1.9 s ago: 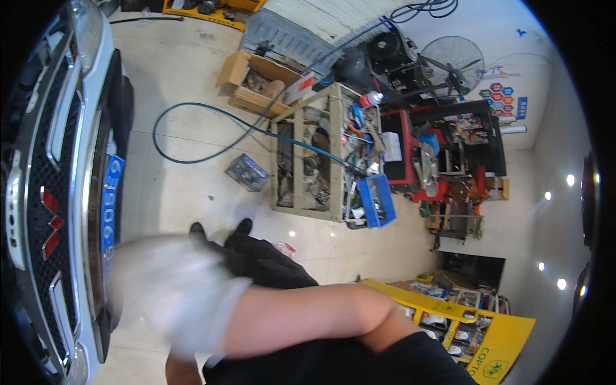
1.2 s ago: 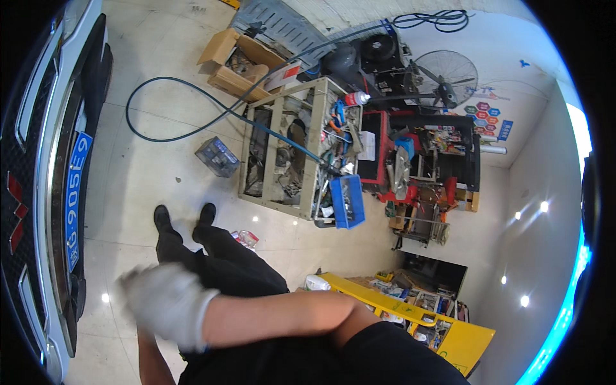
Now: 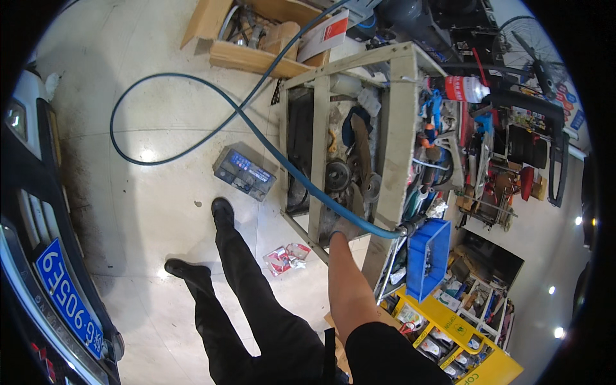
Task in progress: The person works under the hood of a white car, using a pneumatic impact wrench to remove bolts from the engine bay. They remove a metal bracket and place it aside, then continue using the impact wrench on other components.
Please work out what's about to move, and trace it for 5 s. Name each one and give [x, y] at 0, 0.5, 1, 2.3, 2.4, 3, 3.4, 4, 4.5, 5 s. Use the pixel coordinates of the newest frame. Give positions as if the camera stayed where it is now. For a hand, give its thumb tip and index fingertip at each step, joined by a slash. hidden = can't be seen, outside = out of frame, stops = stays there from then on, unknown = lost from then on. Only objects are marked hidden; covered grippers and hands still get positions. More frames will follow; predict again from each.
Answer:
cast metal engine bracket: [353, 204] [284, 244] hidden hidden hidden hidden hidden hidden hidden hidden
black-handled ratchet wrench with socket: hidden hidden [149, 383] outside hidden hidden hidden hidden hidden outside
left hand: outside outside/[198, 381] [151, 383]/[149, 376] unknown
right hand: [348, 205]/[349, 217] [295, 242]/[286, 247] unknown

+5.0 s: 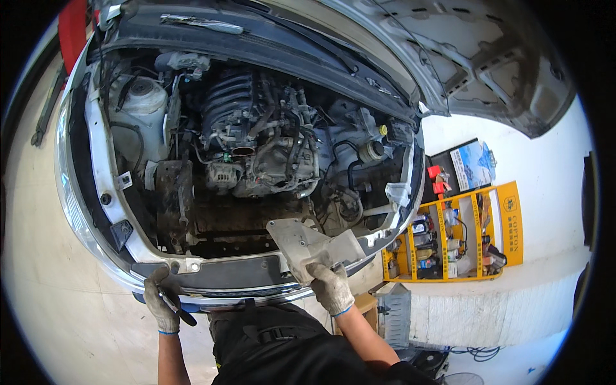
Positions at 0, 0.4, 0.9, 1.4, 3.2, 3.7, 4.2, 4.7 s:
cast metal engine bracket: [313, 248] [336, 250] [359, 246] [391, 203] hidden hidden hidden [375, 171]
black-handled ratchet wrench with socket: [170, 302] [165, 301] [208, 315] [263, 320] hidden [241, 248] stops
left hand: [147, 279]/[165, 270] [138, 273]/[152, 265] [185, 288]/[188, 281] [263, 294]/[237, 271] [203, 250]/[194, 230] [245, 246]/[246, 229] [246, 247]/[248, 227] [243, 245]/[238, 232]
right hand: [311, 270]/[311, 258] [338, 264]/[327, 252] [358, 258]/[352, 250] [391, 209]/[387, 205] [401, 179]/[401, 172] [405, 172]/[408, 163] [405, 165]/[409, 153] [381, 175]/[380, 172]

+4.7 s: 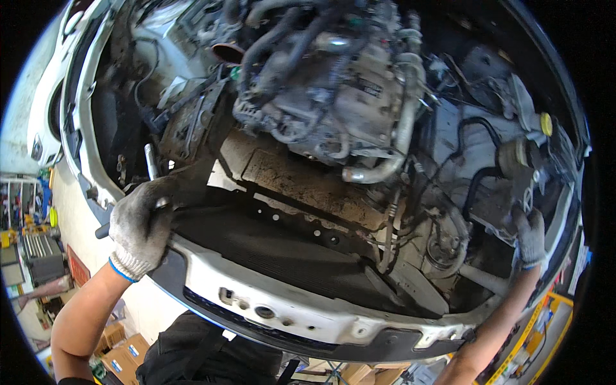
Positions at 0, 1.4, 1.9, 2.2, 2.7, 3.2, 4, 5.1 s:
cast metal engine bracket: [510, 200] [510, 193] [529, 189] [532, 190] [534, 184] [554, 180] [540, 171] [519, 195]
black-handled ratchet wrench with socket: [146, 207] [150, 176] [150, 182] [147, 184] [141, 172] hidden hidden [151, 195]
left hand: [166, 210]/[168, 186] [154, 205]/[159, 181] [161, 208]/[162, 185] [157, 205]/[158, 180] [147, 195]/[150, 174] [139, 185]/[145, 163] [134, 183]/[139, 161] [158, 210]/[169, 187]
right hand: [516, 213]/[516, 207] [512, 215]/[525, 197] [528, 209]/[541, 194] [531, 209]/[546, 192] [531, 204]/[542, 195] [535, 203]/[529, 195] [523, 202]/[524, 196] [522, 213]/[541, 191]

